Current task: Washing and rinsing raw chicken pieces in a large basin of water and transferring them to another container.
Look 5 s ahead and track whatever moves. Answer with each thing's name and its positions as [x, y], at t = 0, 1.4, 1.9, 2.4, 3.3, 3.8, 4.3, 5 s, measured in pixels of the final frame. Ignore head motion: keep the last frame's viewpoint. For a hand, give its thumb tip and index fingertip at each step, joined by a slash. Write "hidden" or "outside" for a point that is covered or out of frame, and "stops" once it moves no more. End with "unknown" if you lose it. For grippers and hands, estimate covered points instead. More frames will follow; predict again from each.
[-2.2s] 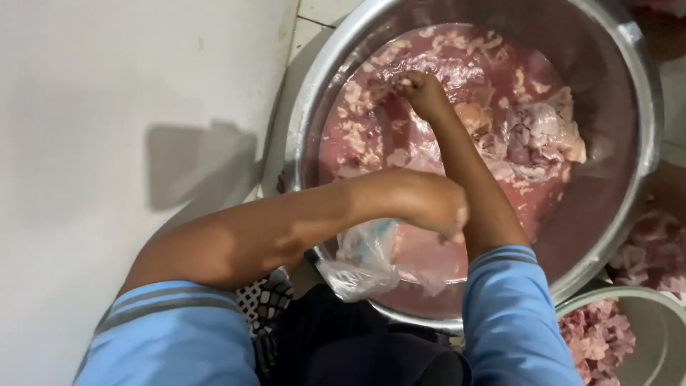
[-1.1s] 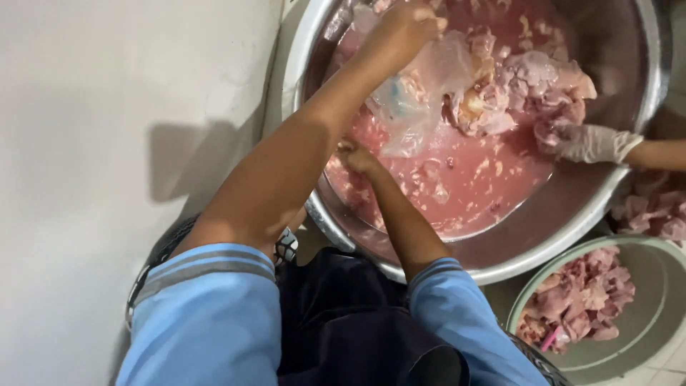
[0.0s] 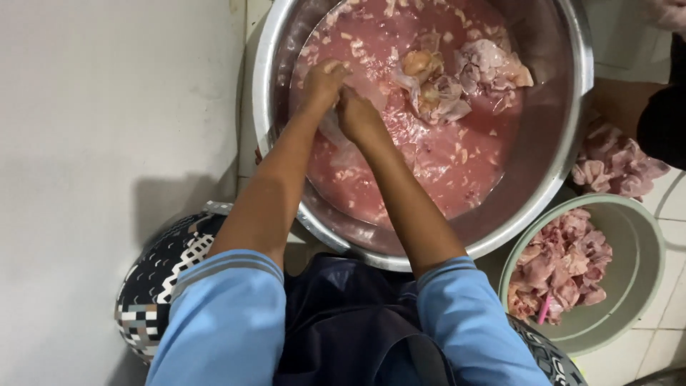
clear plastic bag of chicken scraps: [345, 109] hidden hidden [348, 112] hidden hidden hidden [333, 138]
right hand: [341, 101]/[339, 96] [388, 133]/[388, 126] [340, 152]/[336, 148] [320, 189]/[318, 185] [381, 198]/[384, 179] [387, 212]/[383, 208] [333, 206]/[328, 198] [348, 126]/[342, 128]

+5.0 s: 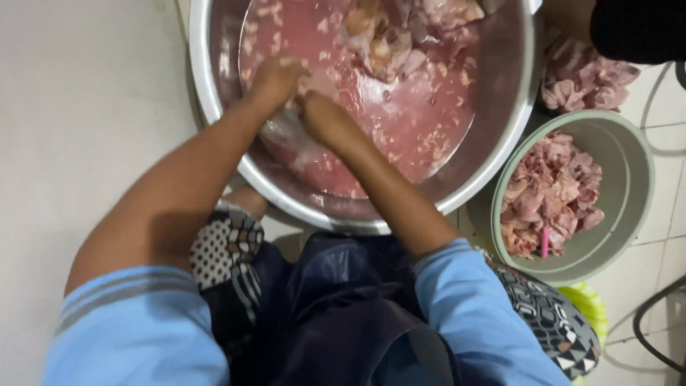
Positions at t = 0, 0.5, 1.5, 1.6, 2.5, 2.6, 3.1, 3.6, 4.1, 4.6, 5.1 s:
clear plastic bag of chicken scraps: [292, 123] [304, 114] [306, 125] [306, 123] [311, 123] [314, 121] [321, 141] [310, 129] [245, 74] [215, 56] [215, 40]
left hand: [302, 65]/[308, 74] [303, 71]/[304, 69] [297, 81]/[302, 86] [296, 80]/[302, 83] [300, 81]/[302, 82] [303, 80]/[309, 88] [304, 103]/[309, 99] [297, 83]/[299, 81] [235, 31]/[242, 35] [191, 26]/[193, 25] [188, 8]/[197, 18]
right hand: [301, 107]/[297, 111] [442, 71]/[461, 57] [427, 138]/[437, 123] [431, 144]/[432, 140] [379, 179]/[382, 176] [378, 177]/[380, 179] [362, 163]/[364, 169] [356, 97]/[351, 93] [340, 9]/outside outside outside

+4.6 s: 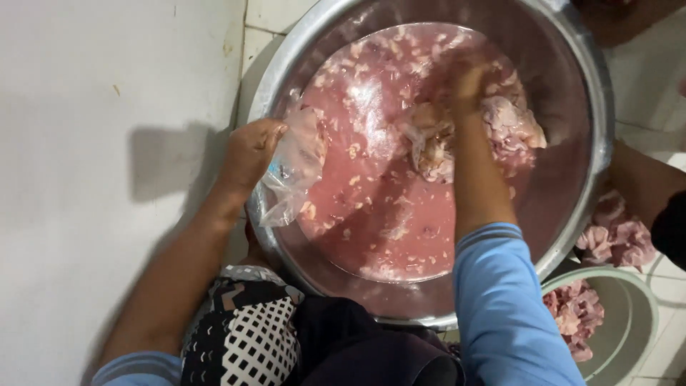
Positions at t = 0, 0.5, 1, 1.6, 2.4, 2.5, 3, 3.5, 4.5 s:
clear plastic bag of chicken scraps: [294, 163] [299, 151] [293, 168] [302, 205] [302, 190] [300, 198] [292, 205] [298, 184] [299, 181]
left hand: [281, 131]/[282, 127] [286, 118]/[288, 121] [288, 125]/[290, 128] [299, 129]/[306, 132] [301, 148]/[306, 147] [297, 143]/[308, 141] [293, 143]/[301, 144] [293, 140]/[302, 139] [296, 134]/[305, 130]
right hand: [469, 59]/[459, 50] [420, 41]/[451, 25] [411, 66]/[408, 61] [307, 157]/[310, 152] [334, 148]/[328, 140] [325, 151]/[317, 138] [302, 181]/[297, 168] [355, 117]/[355, 96] [368, 111]/[356, 100]

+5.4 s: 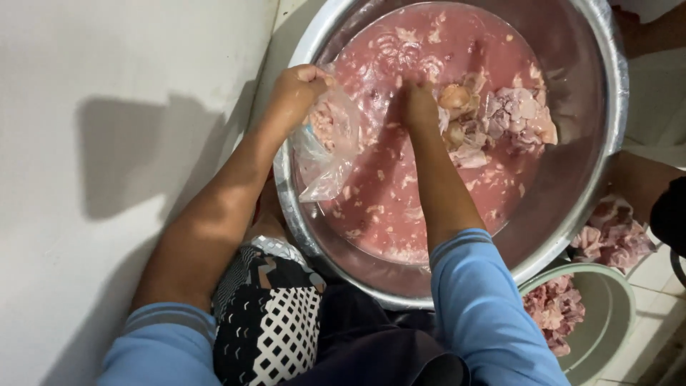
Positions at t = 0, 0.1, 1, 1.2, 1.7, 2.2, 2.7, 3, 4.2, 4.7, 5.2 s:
clear plastic bag of chicken scraps: [327, 139] [325, 139] [327, 141] [321, 155] [329, 142] [327, 140] [324, 151] [336, 138] [334, 140] [338, 139] [346, 130]
left hand: [328, 82]/[331, 86] [326, 81]/[331, 85] [330, 83]/[334, 86] [328, 87]/[333, 87] [324, 83]/[329, 85] [326, 83]/[332, 86] [332, 90]/[341, 91] [336, 86]/[340, 89] [328, 88]/[331, 90] [337, 87]/[341, 90] [350, 85]/[354, 82]
right hand: [402, 93]/[402, 83] [406, 97]/[402, 94] [393, 133]/[388, 126] [336, 126]/[324, 107] [334, 188]/[339, 179] [340, 230]/[336, 232] [334, 148]/[333, 111] [475, 146]/[493, 139] [421, 134]/[415, 145] [406, 144]/[399, 139] [407, 126]/[404, 123]

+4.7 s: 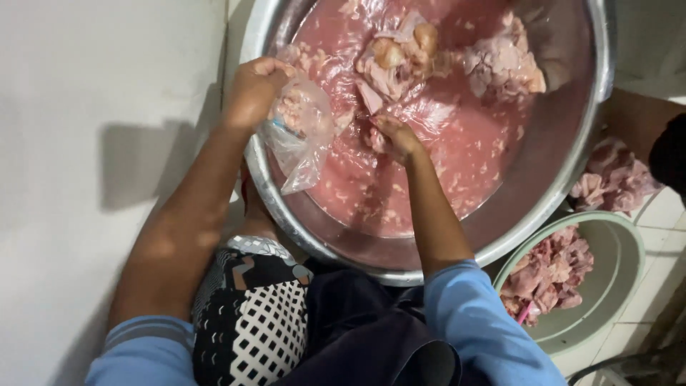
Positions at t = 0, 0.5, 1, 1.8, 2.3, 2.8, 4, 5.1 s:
clear plastic bag of chicken scraps: [298, 129] [306, 118] [303, 144] [309, 132] [311, 130] [311, 133] [313, 132] [316, 129]
left hand: [286, 74]/[291, 77] [300, 69]/[305, 66] [307, 72]/[309, 67] [295, 78]/[304, 72] [304, 78]/[311, 80] [301, 81]/[306, 82] [303, 85]/[312, 84] [306, 78]/[310, 82]
right hand: [379, 121]/[372, 117] [373, 103]/[369, 101] [302, 92]/[298, 89] [395, 115]/[391, 112] [375, 169]/[374, 156] [457, 174]/[459, 168] [381, 219]/[376, 216] [430, 186]/[435, 175]

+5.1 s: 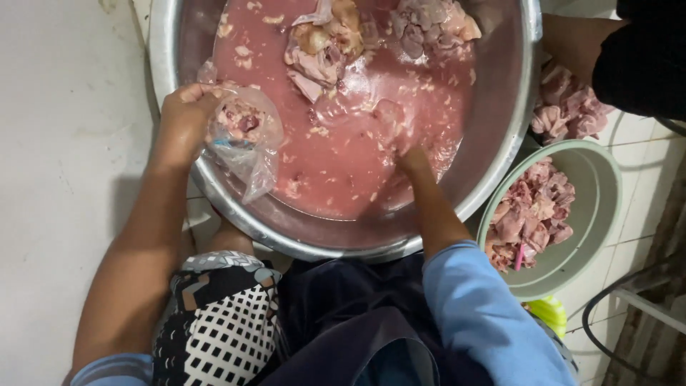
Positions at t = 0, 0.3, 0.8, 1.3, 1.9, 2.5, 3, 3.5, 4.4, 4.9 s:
clear plastic bag of chicken scraps: [247, 137] [247, 133] [246, 138] [244, 136] [243, 141] [239, 135] [239, 130] [235, 153] [248, 138] [245, 125]
empty clear plastic wrapper with blue print: hidden hidden [390, 141] [389, 114] [400, 75] [314, 61] [316, 71] [224, 106] hidden hidden
left hand: [219, 90]/[225, 93] [218, 88]/[224, 91] [218, 94]/[225, 95] [219, 96]/[227, 95] [220, 97]/[229, 99] [216, 94]/[225, 95] [216, 82]/[223, 77] [206, 83]/[218, 76] [222, 84]/[231, 82] [210, 62]/[217, 63]
right hand: [394, 163]/[397, 150] [390, 154]/[404, 137] [378, 123]/[398, 88] [392, 111]/[396, 109] [444, 67]/[445, 67] [324, 66]/[343, 15] [325, 72]/[323, 67] [239, 128]/[232, 110] [300, 106]/[288, 93] [374, 53]/[376, 38]

